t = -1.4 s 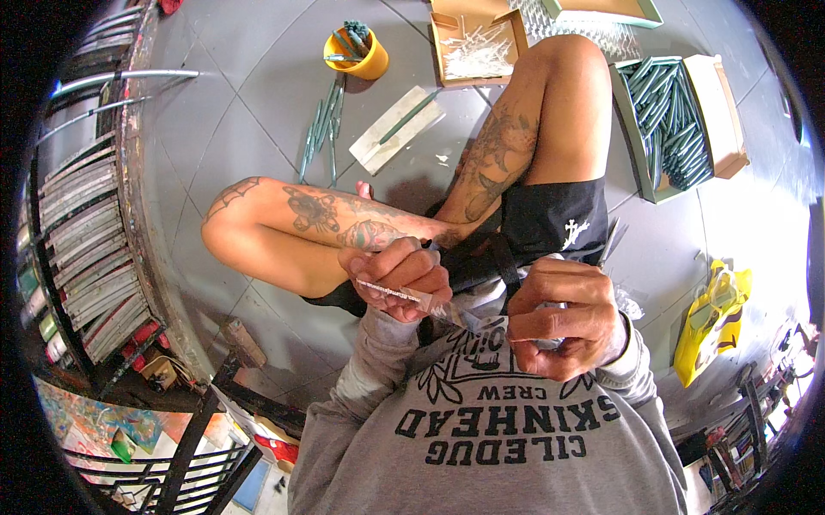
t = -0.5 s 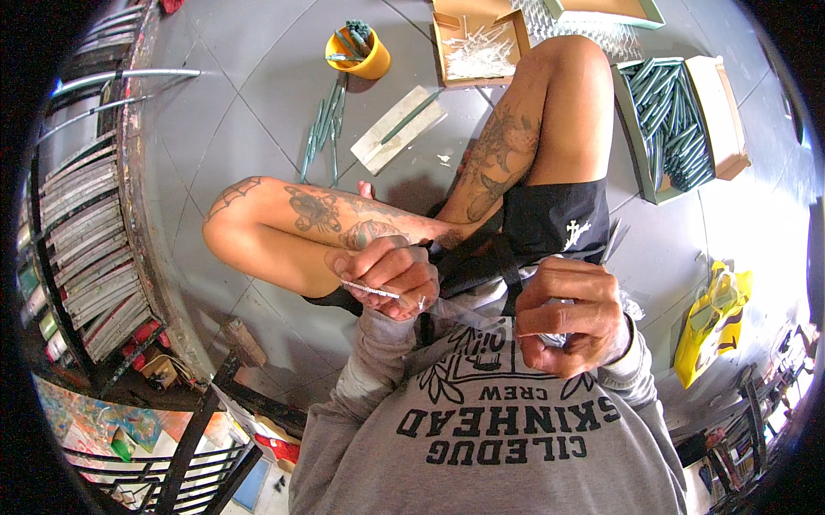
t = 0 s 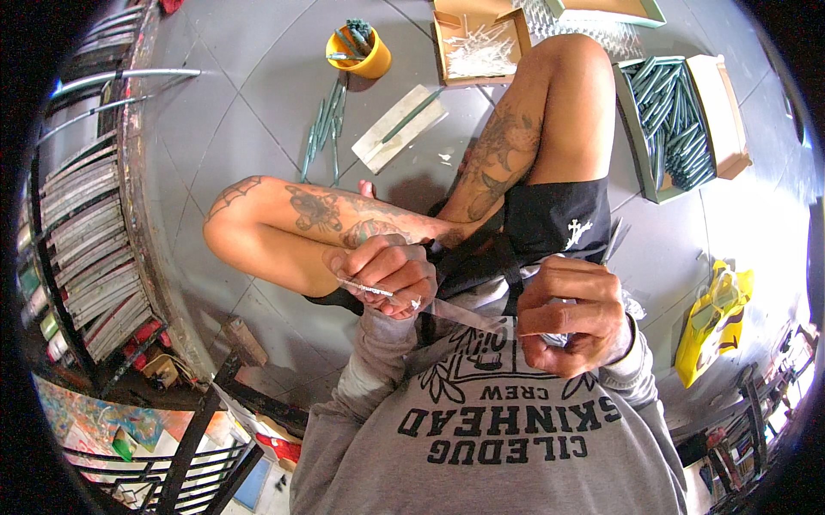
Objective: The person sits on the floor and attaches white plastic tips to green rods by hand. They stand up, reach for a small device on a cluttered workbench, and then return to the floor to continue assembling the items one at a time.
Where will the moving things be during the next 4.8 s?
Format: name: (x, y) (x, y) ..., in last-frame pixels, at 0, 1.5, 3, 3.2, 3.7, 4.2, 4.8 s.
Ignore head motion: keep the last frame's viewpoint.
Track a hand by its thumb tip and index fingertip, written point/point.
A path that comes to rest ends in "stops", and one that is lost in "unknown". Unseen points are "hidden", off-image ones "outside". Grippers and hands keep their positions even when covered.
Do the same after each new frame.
clear sticker strip with white lettering: (375, 291) (371, 290) (365, 287) (364, 287) (360, 289) (350, 297) (364, 301)
left hand: (335, 271)/(344, 276) (331, 268)/(342, 274) (330, 257)/(331, 273) (335, 251)/(327, 274) (333, 257)/(324, 279) (333, 243)/(334, 247) (342, 266)/(331, 277)
right hand: (530, 335)/(525, 328) (533, 335)/(534, 329) (535, 339)/(536, 329) (537, 339)/(537, 328) (543, 335)/(543, 323) (673, 252)/(672, 247) (603, 206)/(613, 220)

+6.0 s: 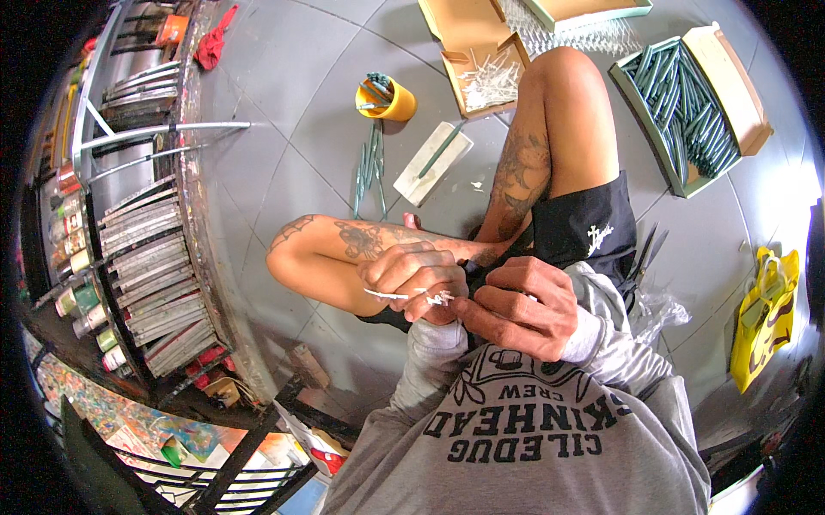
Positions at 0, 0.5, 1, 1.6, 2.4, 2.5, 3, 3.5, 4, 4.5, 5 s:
clear sticker strip with white lettering: (404, 296) (421, 295) (500, 274) (407, 91) (443, 122) (451, 121) (461, 127) (469, 135) (449, 126) (430, 149) (446, 150)
left hand: (401, 231)/(388, 285) (393, 270)/(401, 297) (475, 275)/(473, 286) (435, 148)/(449, 115) (418, 157)/(470, 138) (431, 156)/(476, 139) (445, 146)/(478, 127) (431, 150)/(461, 136) (420, 167)/(423, 158) (422, 176)/(417, 181) (435, 166)/(431, 174)
right hand: (489, 321)/(470, 304) (483, 311)/(481, 301) (542, 270)/(547, 261) (440, 23)/outside (493, 38)/(512, 8) (506, 35)/(521, 6) (583, 80)/(563, 16) (608, 39)/(569, 6) (513, 52)/(538, 38) (451, 120)/(464, 127) (454, 128)/(469, 128)

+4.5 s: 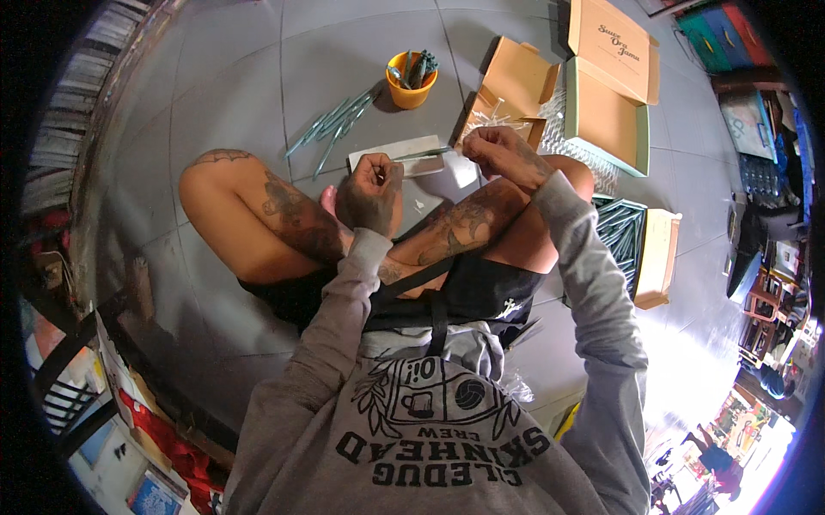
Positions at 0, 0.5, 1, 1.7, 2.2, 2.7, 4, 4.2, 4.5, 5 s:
clear sticker strip with white lettering: (427, 153) (418, 159) (415, 162) stops
right hand: (466, 146)/(468, 158) (441, 147)/(448, 156) (435, 148)/(443, 153) (430, 153)/(444, 159) stops

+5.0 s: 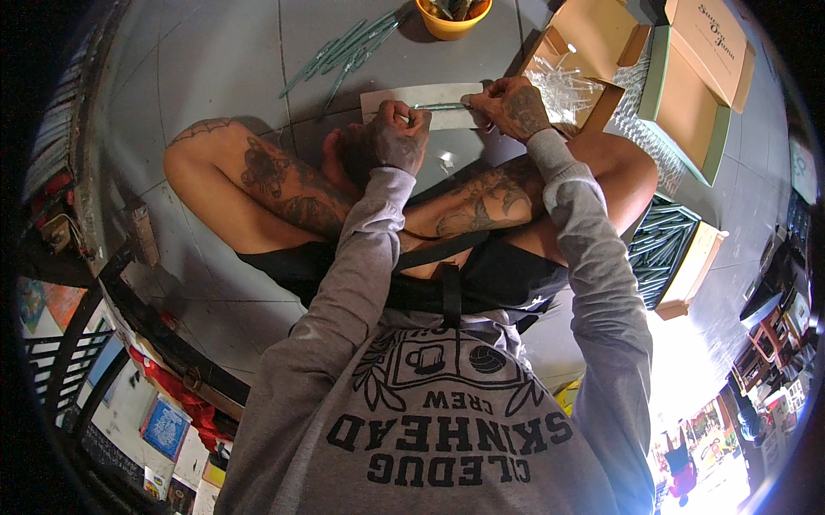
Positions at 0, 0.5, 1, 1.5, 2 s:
left hand: (424, 113)/(408, 114) (426, 111)/(410, 114) (420, 109)/(404, 112) (409, 101)/(398, 117) (425, 102)/(404, 113)
right hand: (465, 101)/(483, 106) (467, 99)/(486, 104) (472, 98)/(488, 103) (481, 97)/(494, 99) (488, 94)/(500, 94)

